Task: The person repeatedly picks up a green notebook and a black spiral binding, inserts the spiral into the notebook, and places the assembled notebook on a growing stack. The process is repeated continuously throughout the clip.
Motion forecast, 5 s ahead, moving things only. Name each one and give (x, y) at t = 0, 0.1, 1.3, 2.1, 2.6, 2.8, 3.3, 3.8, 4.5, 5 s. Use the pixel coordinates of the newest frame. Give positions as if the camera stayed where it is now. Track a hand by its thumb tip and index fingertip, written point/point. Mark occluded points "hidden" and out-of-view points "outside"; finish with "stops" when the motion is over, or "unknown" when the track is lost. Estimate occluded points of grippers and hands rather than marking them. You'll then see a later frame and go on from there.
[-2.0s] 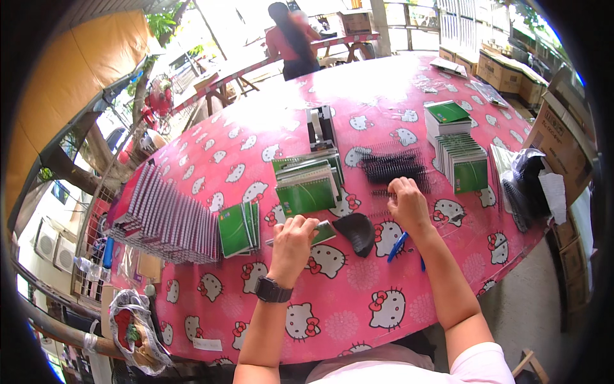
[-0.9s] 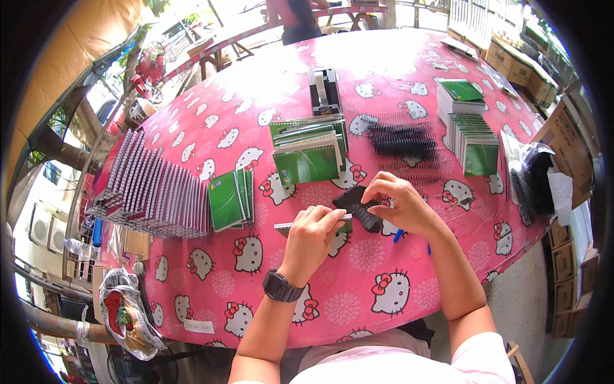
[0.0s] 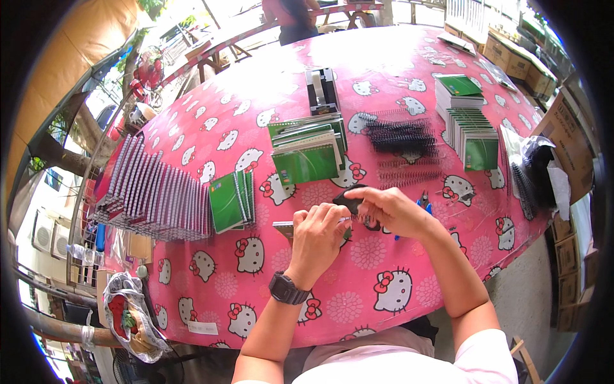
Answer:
green notebook: (309, 228) (309, 231) (313, 237) (311, 239) (314, 234) (316, 235) (325, 232) (300, 229) (326, 230) (304, 229)
curved black rubber pad: (353, 205) (353, 205) (363, 202) (346, 214) (342, 217) (339, 221) (347, 210) (328, 239) (342, 218) (333, 215)
black spiral coil: (372, 219) (377, 224) (373, 237) (356, 236) (352, 231) (352, 235) (353, 229) (354, 227) (355, 225) hidden
left hand: (349, 222)/(345, 210) (355, 229)/(348, 217) (328, 241)/(317, 234) (328, 241)/(313, 215) (311, 230)/(289, 204) (308, 232)/(290, 210) (314, 231)/(303, 219) (298, 220)/(290, 216) (314, 226)/(305, 218) (299, 221)/(291, 218)
right hand: (364, 219)/(351, 197) (367, 205)/(358, 182) (369, 209)/(347, 198) (350, 207)/(333, 211) (341, 215)/(333, 214) (338, 220)/(331, 218) (350, 209)/(340, 206) (338, 262)/(322, 232) (352, 226)/(339, 206) (338, 246)/(331, 210)

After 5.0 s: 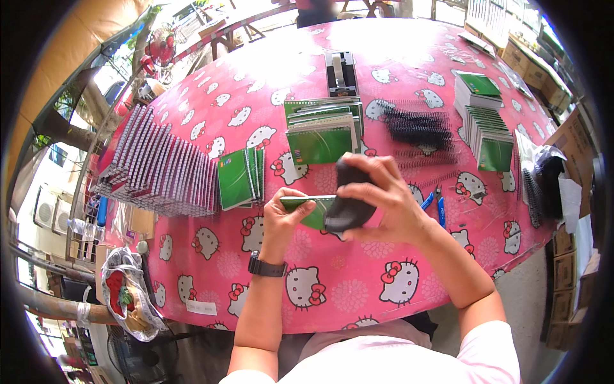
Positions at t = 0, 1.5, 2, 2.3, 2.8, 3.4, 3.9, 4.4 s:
green notebook: (315, 211) (342, 221) (348, 220) (353, 221) (352, 222) (357, 224) (233, 176) (233, 166)
curved black rubber pad: (351, 198) (351, 199) (346, 191) (364, 187) (369, 191) stops
black spiral coil: hidden (368, 222) (358, 213) (361, 212) (354, 208) (354, 207) (250, 174) (248, 165)
left hand: (311, 203)/(303, 199) (322, 210)/(314, 199) (315, 208)/(313, 193) (320, 209)/(320, 194) (332, 210)/(329, 199) (349, 212)/(340, 201) (225, 197)/(212, 195) (260, 181)/(240, 163)
right hand: (350, 231)/(347, 193) (357, 197)/(351, 191) (351, 193)/(342, 192) (351, 196)/(357, 165) (341, 220)/(344, 199) (348, 216)/(354, 202) (370, 175)/(372, 152) (364, 181)/(364, 164)

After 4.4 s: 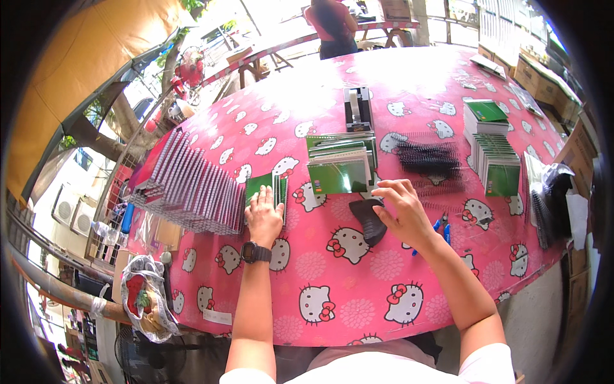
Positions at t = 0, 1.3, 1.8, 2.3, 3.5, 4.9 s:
green notebook: (338, 177) (335, 226) (340, 226) (335, 235) stops
curved black rubber pad: (368, 220) (370, 218) (388, 197) stops
black spiral coil: hidden hidden hidden (389, 220) (388, 232) (389, 236)
left hand: (284, 206)/(266, 188) (339, 225)/(339, 215) (346, 226)/(347, 212) (353, 231)/(354, 221) (349, 235)/(351, 229) (360, 239)/(355, 230)
right hand: (377, 209)/(377, 194) (368, 228)/(372, 212) (358, 242)/(366, 208) (374, 224)/(370, 215) (378, 231)/(370, 230) (367, 232)/(369, 219)

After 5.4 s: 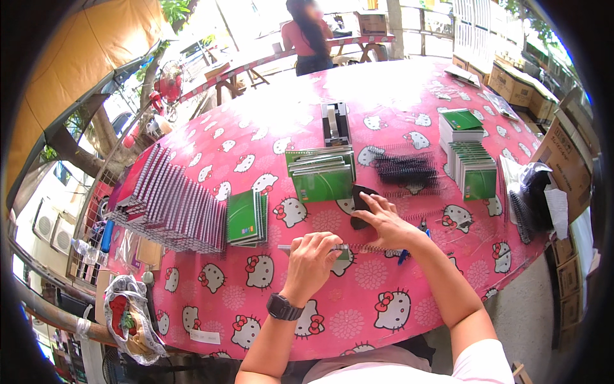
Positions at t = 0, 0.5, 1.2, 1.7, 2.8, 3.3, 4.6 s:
green notebook: (316, 252) (314, 250) (317, 252) (318, 253) (329, 249) (341, 254) (320, 247)
curved black rubber pad: (363, 206) (355, 207) (354, 221) (347, 237) (340, 233) (333, 237) (357, 216)
black spiral coil: (372, 249) (370, 249) (373, 260) (366, 256) (354, 250) (357, 253) (328, 245)
left hand: (341, 249)/(337, 242) (340, 252)/(333, 231) (331, 256)/(318, 249) (331, 257)/(319, 249) (304, 244)/(303, 231) (312, 246)/(311, 231) (314, 251)/(314, 240)
right hand: (367, 250)/(355, 212) (358, 238)/(351, 201) (349, 238)/(352, 215) (345, 245)/(346, 236) (344, 230)/(334, 231) (337, 240)/(332, 234) (316, 258)/(309, 230)

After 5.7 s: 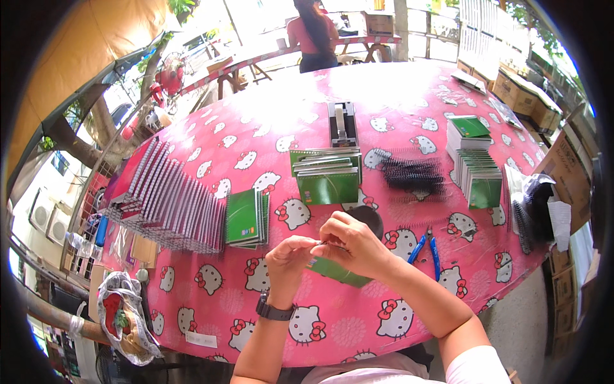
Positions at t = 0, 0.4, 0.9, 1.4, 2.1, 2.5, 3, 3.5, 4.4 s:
green notebook: (339, 270) (332, 269) (238, 217) stops
green notebook: (328, 189) (328, 189) (328, 189) (332, 187) (327, 251) (327, 251) (324, 253) (317, 258) (318, 263)
curved black rubber pad: (366, 221) (366, 221) (359, 224) (356, 222) (361, 220) (361, 220) (361, 220) (361, 220) (355, 239)
black spiral coil: (338, 250) (328, 244) (286, 228) (251, 214) stops
black spiral coil: hidden hidden hidden hidden hidden (381, 241) (379, 246) (377, 256) (380, 255)
left hand: (313, 249)/(311, 243) (299, 237)/(303, 237) (243, 184)/(240, 181) (330, 179)/(331, 166) (320, 248)/(328, 239) (340, 251)/(339, 242) (341, 252)/(342, 242) (355, 260)/(350, 248) (348, 261)/(335, 252)
right hand: (315, 251)/(325, 238) (319, 246)/(326, 223) (342, 224)/(346, 214) (348, 232)/(351, 223) (407, 212)/(398, 194) (367, 247)/(363, 236) (364, 249)/(359, 243) (362, 246)/(353, 228) (366, 233)/(364, 230)

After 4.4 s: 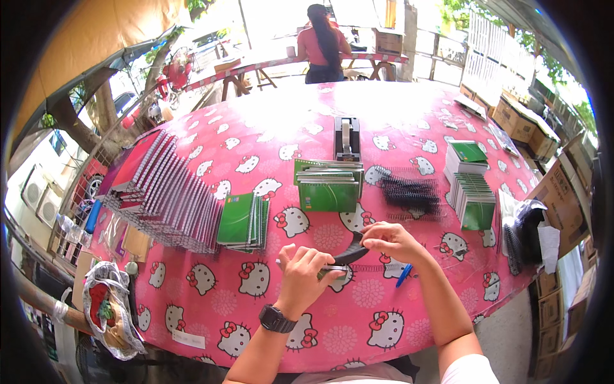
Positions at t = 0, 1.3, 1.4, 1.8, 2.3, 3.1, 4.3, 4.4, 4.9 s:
green notebook: (317, 271) (317, 269) (318, 265) (319, 270) (335, 274) (336, 284) (332, 274) (337, 275) (340, 277)
curved black rubber pad: (352, 251) (355, 266) (352, 254) (360, 257) (340, 260) (335, 252) (349, 256) (355, 254) (351, 251)
black spiral coil: (376, 268) (372, 276) (373, 277) (371, 276) (364, 276) (378, 290) (355, 277) (358, 272) (364, 277)
left hand: (344, 271)/(332, 262) (333, 275)/(329, 268) (336, 275)/(329, 267) (337, 275)/(325, 267) (328, 271)/(313, 260) (333, 280)/(338, 270) (326, 269)/(328, 256) stops
right hand: (363, 246)/(360, 243) (370, 269)/(353, 262) (359, 263)/(351, 256) (365, 263)/(352, 255) (357, 253)/(350, 249) (346, 271)/(335, 254) (373, 269)/(360, 256) (369, 264)/(358, 251) (365, 261)/(353, 247)

